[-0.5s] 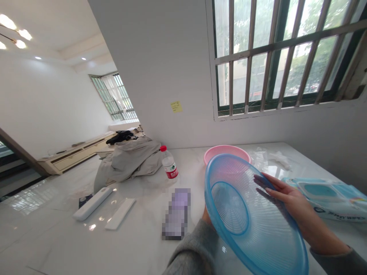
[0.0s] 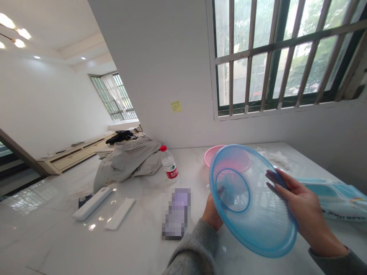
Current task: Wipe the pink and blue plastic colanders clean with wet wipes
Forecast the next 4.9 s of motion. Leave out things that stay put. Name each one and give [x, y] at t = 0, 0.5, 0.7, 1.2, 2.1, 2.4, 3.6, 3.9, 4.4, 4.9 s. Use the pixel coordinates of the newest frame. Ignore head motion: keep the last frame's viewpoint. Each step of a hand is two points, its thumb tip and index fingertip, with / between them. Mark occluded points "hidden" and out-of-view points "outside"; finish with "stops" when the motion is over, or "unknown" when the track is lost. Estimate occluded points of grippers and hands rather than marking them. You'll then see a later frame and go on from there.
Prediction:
blue plastic colander: [252, 200] [253, 201] [255, 201] [256, 200] [254, 197] [254, 197] [255, 216] [259, 189] [252, 173] [251, 168]
left hand: [228, 184]/[231, 183] [228, 184]/[231, 182] [230, 185]/[232, 182] [231, 185]/[231, 181] [234, 190]/[233, 187] [232, 188]/[234, 191] [221, 188]/[222, 191] [227, 188]/[228, 189] [225, 185]/[226, 183] [230, 189]/[230, 187]
right hand: [271, 181]/[275, 169] [270, 182]/[274, 168] [271, 181]/[275, 167] [271, 182]/[276, 168] [270, 183]/[275, 170] [270, 184]/[273, 171] [263, 188]/[261, 174] [276, 181]/[281, 169] [281, 178]/[281, 174] [268, 180]/[282, 166]

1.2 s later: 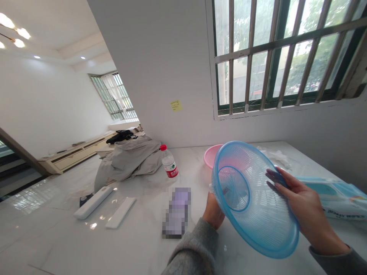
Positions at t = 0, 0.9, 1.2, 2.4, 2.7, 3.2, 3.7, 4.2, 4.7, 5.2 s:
blue plastic colander: [255, 199] [254, 195] [254, 196] [255, 214] [259, 188] [252, 172] [251, 167] [241, 167] [239, 210] [264, 232]
white wet wipe: [218, 189] [214, 191] [215, 193] [219, 196] [219, 196] [217, 191] [220, 195] [232, 209] [227, 196] [222, 185]
left hand: [230, 184]/[231, 180] [234, 189]/[233, 186] [231, 187]/[233, 190] [221, 187]/[222, 190] [227, 187]/[228, 188] [225, 184]/[226, 182] [229, 188]/[230, 186] [249, 206]/[249, 195] unknown
right hand: [271, 181]/[276, 167] [270, 182]/[275, 169] [269, 183]/[273, 170] [263, 186]/[261, 173] [276, 180]/[281, 168] [280, 177]/[281, 173] [267, 179]/[282, 165] [263, 182]/[273, 163] [252, 193]/[245, 188] [248, 198]/[243, 186]

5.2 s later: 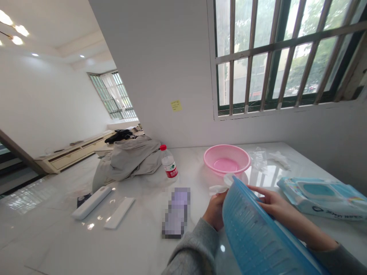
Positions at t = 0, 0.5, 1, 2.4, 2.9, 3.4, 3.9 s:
blue plastic colander: [264, 233] [261, 234] [262, 221] hidden [238, 172] [226, 174] [238, 169]
white wet wipe: [222, 186] [220, 180] [214, 180] [239, 189] [249, 193] [244, 194] [232, 191]
left hand: [232, 188]/[235, 194] [214, 179]/[223, 191] [206, 176]/[223, 175] [223, 181]/[233, 184] [252, 206]/[256, 189] [255, 212]/[249, 184] [252, 208]/[242, 183]
right hand: [248, 199]/[243, 186] [254, 197]/[255, 188] [268, 183]/[272, 179] unknown

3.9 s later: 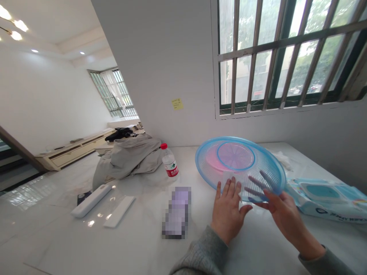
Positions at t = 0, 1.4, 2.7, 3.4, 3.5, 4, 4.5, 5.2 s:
blue plastic colander: [240, 169] [236, 166] [233, 175] [236, 174] [238, 174] [235, 167] [237, 169] [240, 166]
white wet wipe: [234, 191] [245, 201] [250, 193] [242, 187] [241, 187] [237, 188] stops
left hand: [254, 209]/[245, 183] [242, 201]/[251, 186] [251, 207]/[252, 190] [238, 202]/[244, 183] [235, 201]/[242, 182] [235, 197]/[241, 184] [239, 199]/[245, 186] [237, 195]/[244, 184]
right hand: [264, 186]/[260, 172] [257, 194]/[263, 174] [254, 194]/[253, 185] [254, 193]/[252, 179] [260, 192]/[259, 175] [258, 192]/[260, 172] [252, 194]/[259, 172] [254, 199]/[267, 172]

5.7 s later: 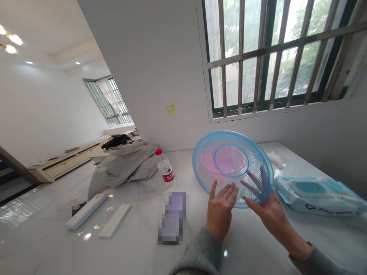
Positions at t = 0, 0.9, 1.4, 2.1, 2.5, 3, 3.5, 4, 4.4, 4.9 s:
blue plastic colander: [232, 168] [237, 174] [244, 167] [248, 165] [237, 172] [239, 171] [238, 171] stops
white wet wipe: [231, 190] [224, 190] [229, 188] [236, 184] [227, 188] [224, 191] [222, 193] [217, 191] [211, 188] [216, 190]
left hand: [234, 198]/[240, 188] [230, 202]/[235, 186] [249, 209]/[244, 190] [224, 187]/[229, 200] [227, 189]/[228, 200] [229, 190]/[230, 201] [226, 193]/[226, 197] [222, 188]/[222, 193] [213, 183]/[216, 192] [217, 186]/[219, 189]
right hand: [245, 194]/[259, 169] [255, 186]/[256, 173] [259, 188]/[262, 174] [260, 185]/[267, 170] [254, 187]/[259, 171] [253, 188]/[258, 172] [250, 190]/[256, 174] [247, 192]/[253, 173] [254, 187]/[256, 169] [240, 195]/[234, 188]

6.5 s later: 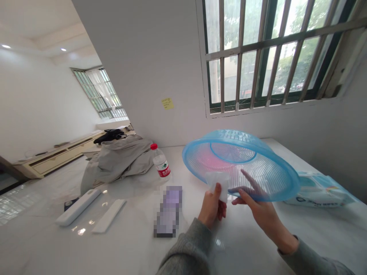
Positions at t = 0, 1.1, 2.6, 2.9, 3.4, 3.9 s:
blue plastic colander: [240, 165] [236, 168] [228, 167] stops
left hand: [216, 181]/[225, 206] [220, 182]/[225, 190] [217, 181]/[215, 190] [214, 180]/[211, 190] [217, 182]/[214, 191] [218, 182]/[215, 191]
right hand: [240, 187]/[242, 170] [237, 189]/[240, 175] [234, 193]/[234, 178] [244, 191]/[241, 180] [231, 194]/[233, 199] [234, 194]/[234, 192]

